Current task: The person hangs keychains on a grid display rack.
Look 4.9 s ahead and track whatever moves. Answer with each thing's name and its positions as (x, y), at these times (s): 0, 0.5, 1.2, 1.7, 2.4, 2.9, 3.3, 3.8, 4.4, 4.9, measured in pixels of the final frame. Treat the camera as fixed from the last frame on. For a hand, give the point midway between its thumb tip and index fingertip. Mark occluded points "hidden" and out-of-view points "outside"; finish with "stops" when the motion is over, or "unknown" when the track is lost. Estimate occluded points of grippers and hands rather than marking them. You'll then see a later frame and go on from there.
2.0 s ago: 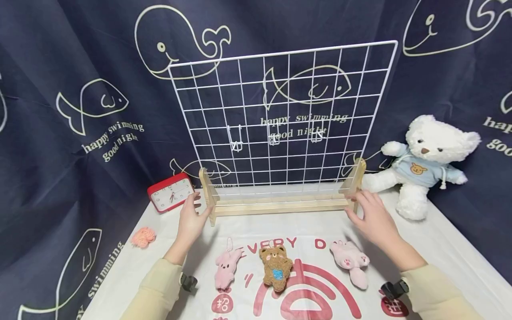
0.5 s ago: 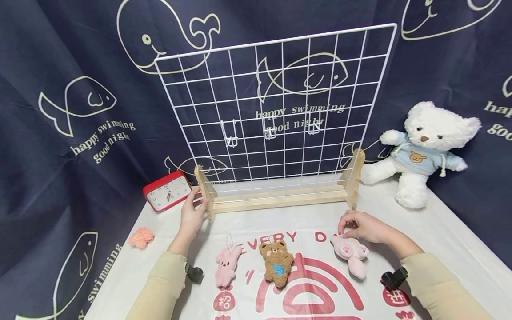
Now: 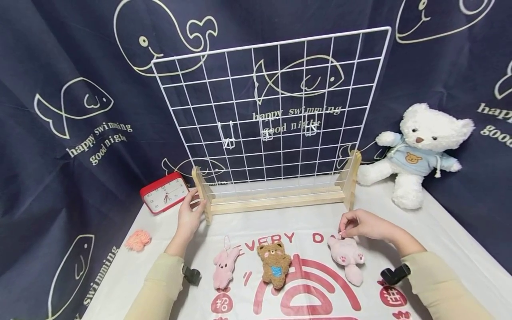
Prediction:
pale pink plush animal keychain with a tail: (346, 253) (344, 249) (327, 222) (322, 207) (319, 187) (320, 176) (319, 167) (317, 160) (314, 159) (312, 156)
right hand: (347, 235) (345, 227) (338, 205) (333, 188) (327, 166) (329, 153) (327, 141) (327, 134) stops

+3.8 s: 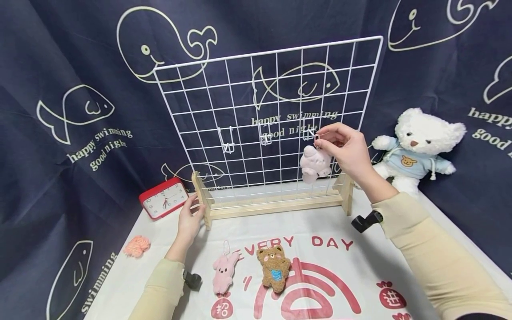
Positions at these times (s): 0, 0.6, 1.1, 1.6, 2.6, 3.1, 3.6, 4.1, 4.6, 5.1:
right hand: (324, 138) (321, 136) (322, 134) (321, 133) (321, 132) (324, 136) (320, 152) (297, 182) (280, 215) (275, 234)

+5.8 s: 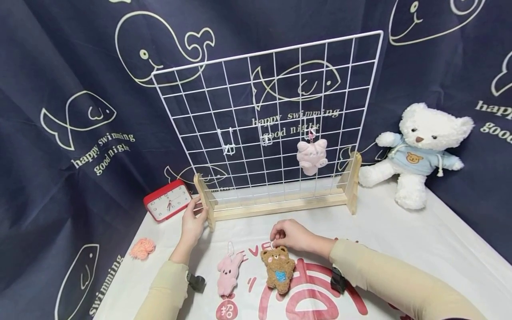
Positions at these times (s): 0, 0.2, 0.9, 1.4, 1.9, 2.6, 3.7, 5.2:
brown plush bear keychain: (278, 268) (278, 268) (278, 269) (278, 269) (278, 269) (278, 266) (277, 244) (274, 208)
right hand: (277, 244) (277, 244) (278, 243) (278, 243) (279, 237) (276, 231) (276, 212) (277, 181)

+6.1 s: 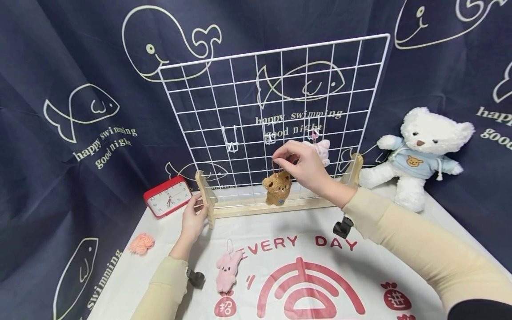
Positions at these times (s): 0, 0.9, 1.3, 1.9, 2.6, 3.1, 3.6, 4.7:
brown plush bear keychain: (277, 188) (274, 172) stops
right hand: (279, 159) (277, 141) (277, 137) (277, 139) (278, 138) (285, 143) (273, 168) (240, 214)

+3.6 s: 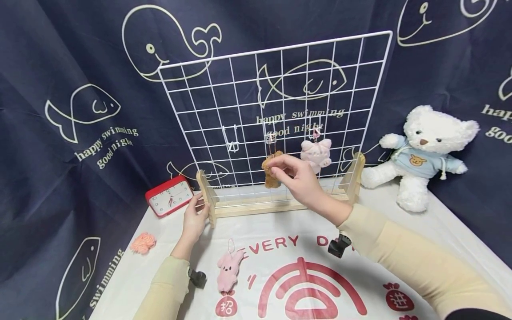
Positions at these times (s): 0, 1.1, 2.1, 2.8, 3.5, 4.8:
right hand: (274, 168) (241, 213) (235, 238) (233, 241) (236, 243) (232, 237)

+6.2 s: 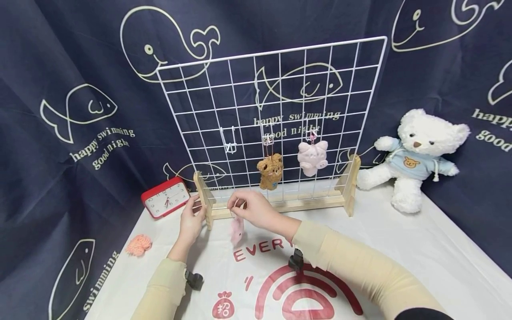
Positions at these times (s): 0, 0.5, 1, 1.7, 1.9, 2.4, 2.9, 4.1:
pink plush rabbit keychain: (237, 230) (239, 217) (239, 204) (233, 189) (231, 185) (233, 177) stops
right hand: (234, 209) (236, 194) (238, 179) (233, 161) (232, 155) (232, 146) (236, 146) (235, 143)

